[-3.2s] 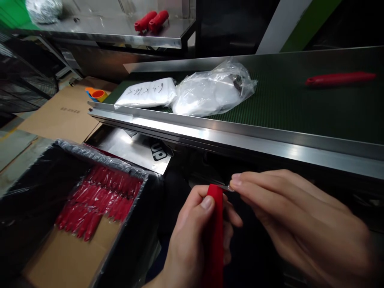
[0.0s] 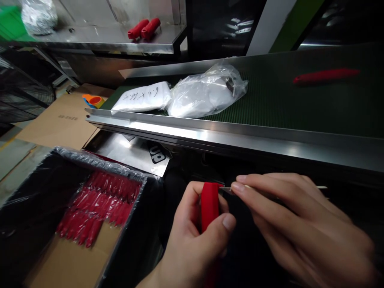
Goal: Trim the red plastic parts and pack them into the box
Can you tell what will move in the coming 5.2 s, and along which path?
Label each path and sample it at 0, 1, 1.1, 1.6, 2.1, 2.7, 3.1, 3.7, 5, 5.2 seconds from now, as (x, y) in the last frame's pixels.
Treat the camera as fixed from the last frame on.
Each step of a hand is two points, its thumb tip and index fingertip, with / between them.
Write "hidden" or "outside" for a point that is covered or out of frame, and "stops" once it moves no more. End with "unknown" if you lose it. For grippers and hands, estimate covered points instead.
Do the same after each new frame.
red plastic handle shell: (209, 228) (214, 240) (214, 240) (214, 243) (217, 244) (223, 249) (219, 256) (302, 78) (281, 100) (281, 100)
red plastic handle shell: (326, 76) (326, 76) (326, 76) (326, 76) (326, 76) (326, 76) (326, 76) (326, 76) (277, 156) (244, 196)
slim trimming knife: (270, 189) (271, 202) (272, 202) (287, 202) (284, 195) (290, 196) outside outside outside outside
left hand: (235, 211)/(222, 208) (224, 217)/(234, 219) (226, 217)/(235, 218) (222, 218)/(237, 220) (222, 215)/(243, 224) (226, 215)/(251, 233) (220, 209)/(245, 254) (310, 85)/(313, 72) (327, 148)/(287, 131) (277, 188)/(244, 161)
right hand: (259, 207)/(234, 190) (263, 210)/(240, 197) (264, 213)/(241, 200) (274, 211)/(255, 195) (273, 214)/(249, 203) (270, 220)/(256, 209) unknown

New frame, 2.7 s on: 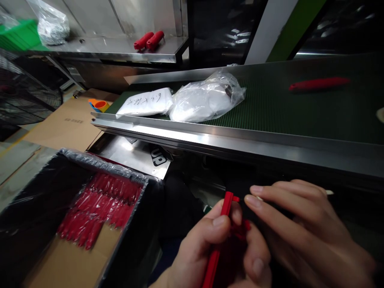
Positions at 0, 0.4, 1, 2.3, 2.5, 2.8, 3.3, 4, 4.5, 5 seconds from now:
red plastic handle shell: (220, 244) (216, 252) (297, 86) (279, 104) stops
red plastic handle shell: (320, 84) (320, 84) (320, 84) (271, 158) (241, 196) (209, 208) (197, 239) (197, 248) (195, 246) (186, 220)
slim trimming knife: (282, 196) (374, 170) outside outside outside (262, 187) (237, 193) (236, 201) (247, 206) (245, 234)
left hand: (221, 211)/(244, 227) (218, 208)/(240, 249) (303, 93)/(306, 81) (313, 152)/(279, 136) (270, 188)/(241, 163) (227, 200)/(205, 171) (206, 219)/(204, 196) (191, 209)/(207, 206) (190, 206)/(206, 207) (181, 190)/(194, 185)

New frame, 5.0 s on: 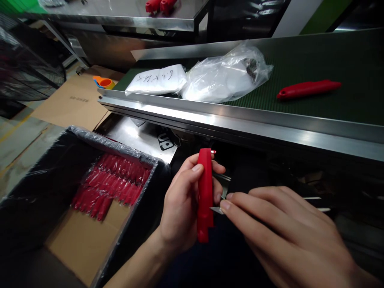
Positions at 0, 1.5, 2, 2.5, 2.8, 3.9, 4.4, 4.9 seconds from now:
red plastic handle shell: (205, 194) hidden hidden (280, 209) (263, 218) (250, 217) (249, 218) (254, 221)
slim trimming knife: (270, 210) hidden hidden outside (315, 195) (316, 183) (309, 194) (313, 194)

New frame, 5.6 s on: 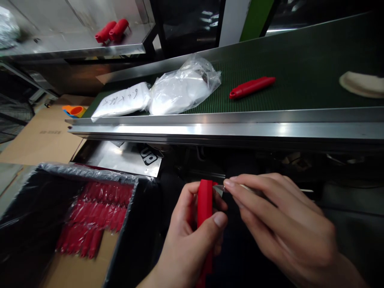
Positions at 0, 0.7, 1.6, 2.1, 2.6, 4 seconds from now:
red plastic handle shell: (205, 230) (204, 234) (202, 248) (199, 258) (216, 271) (184, 186)
slim trimming knife: (261, 190) (258, 195) (268, 196) (268, 185) (302, 176) (234, 203)
left hand: (226, 207)/(215, 195) (225, 213)/(222, 205) (201, 210)/(233, 214) (203, 222)/(230, 227) (220, 246)/(254, 259) (173, 158)/(192, 150)
right hand: (246, 201)/(227, 186) (253, 207)/(233, 193) (258, 204)/(237, 192) (252, 204)/(231, 202) (270, 191)/(258, 176) (235, 206)/(225, 188)

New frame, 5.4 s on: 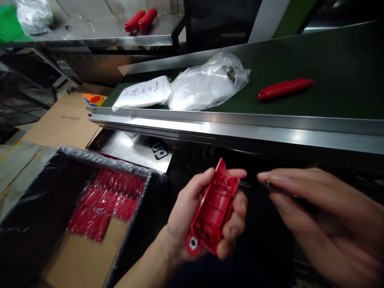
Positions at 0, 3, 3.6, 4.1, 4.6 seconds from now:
red plastic handle shell: (213, 208) (172, 180) (182, 186) (216, 166) (210, 191)
small clear plastic bag: hidden (209, 102) (201, 190) (205, 187) (197, 189)
left hand: (208, 168)/(244, 170) (185, 173)/(178, 161) (191, 185)/(181, 171) (193, 185)/(189, 177) (194, 183)/(197, 184)

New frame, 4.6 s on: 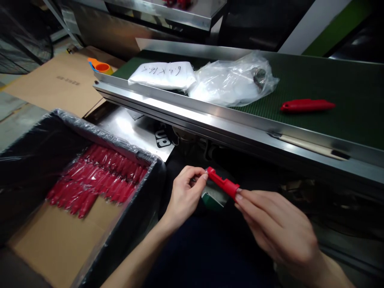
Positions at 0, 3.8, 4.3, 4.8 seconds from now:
red plastic handle shell: (307, 106) (307, 106) (307, 106) (310, 97)
red plastic handle shell: (224, 185) (80, 211) hidden hidden
small clear plastic bag: (208, 181) (80, 211) hidden hidden
left hand: (206, 174)/(208, 177) (97, 212)/(90, 209) unknown

